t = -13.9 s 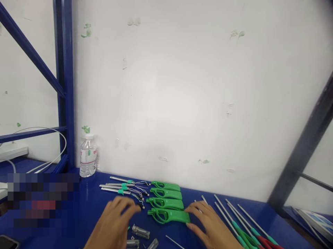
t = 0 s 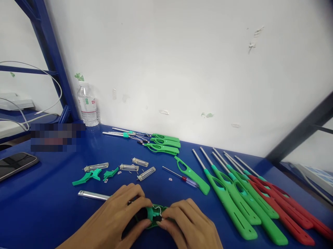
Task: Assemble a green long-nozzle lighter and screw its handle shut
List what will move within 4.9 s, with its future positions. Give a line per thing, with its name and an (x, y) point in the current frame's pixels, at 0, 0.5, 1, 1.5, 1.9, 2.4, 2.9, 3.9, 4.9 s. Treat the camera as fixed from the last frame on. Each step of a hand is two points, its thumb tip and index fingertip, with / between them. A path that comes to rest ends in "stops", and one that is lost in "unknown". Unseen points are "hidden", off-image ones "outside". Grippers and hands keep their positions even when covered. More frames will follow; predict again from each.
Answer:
metal nozzle with teal collar and wires: (103, 198) (103, 198) (102, 201) (102, 202) (101, 203) (101, 203) (101, 203) (100, 204) (98, 203)
left hand: (146, 216)/(152, 208) (146, 218)/(152, 210) (146, 217)/(153, 210) (145, 214)/(153, 207) (149, 214)/(156, 210) (152, 214)/(154, 216) (153, 215)/(152, 218) (141, 213)/(157, 218) (140, 203)/(154, 207)

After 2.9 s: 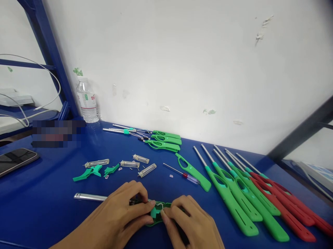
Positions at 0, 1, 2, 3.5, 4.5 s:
left hand: (153, 211)/(153, 214) (141, 209)/(157, 214) (140, 199)/(155, 203) (141, 197)/(148, 209) (141, 197)/(147, 208)

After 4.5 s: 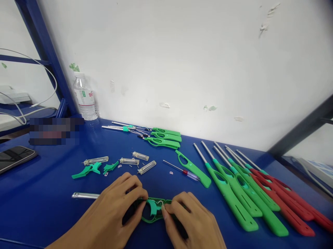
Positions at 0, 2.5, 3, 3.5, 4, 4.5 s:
green lighter handle shell: (164, 209) (157, 213) stops
metal nozzle with teal collar and wires: (96, 196) (118, 201) stops
clear fuel tank: (147, 167) (155, 183) (155, 178) (153, 177) (150, 179) (148, 182)
small white plastic clip: (106, 174) hidden hidden (134, 172) (139, 175) (139, 177)
left hand: (141, 194)/(147, 205) (101, 171)/(106, 175) (107, 173)/(107, 178) (128, 173)/(135, 175) (136, 175)/(138, 176) (134, 174)/(138, 179)
right hand: (168, 205)/(167, 219) (160, 182)/(157, 180) (157, 175)/(158, 180) (154, 178)/(152, 166) (152, 178)/(147, 180) (151, 181)/(144, 181)

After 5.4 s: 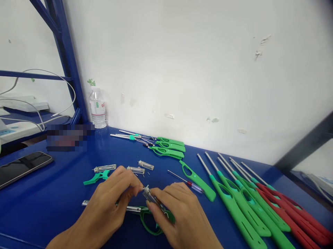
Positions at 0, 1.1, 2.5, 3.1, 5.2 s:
green lighter handle shell: (159, 224) (159, 224) (167, 222) (166, 222) (165, 225)
metal nozzle with teal collar and wires: (129, 209) (129, 209) (96, 203) (96, 207) hidden
clear fuel tank: (151, 197) (169, 187) (175, 208) stops
small white plastic clip: (144, 189) (164, 179) (173, 204) stops
right hand: (151, 196)/(148, 200) (172, 190)/(167, 188) (178, 216)/(177, 220) (179, 220)/(179, 221) (175, 217)/(176, 221)

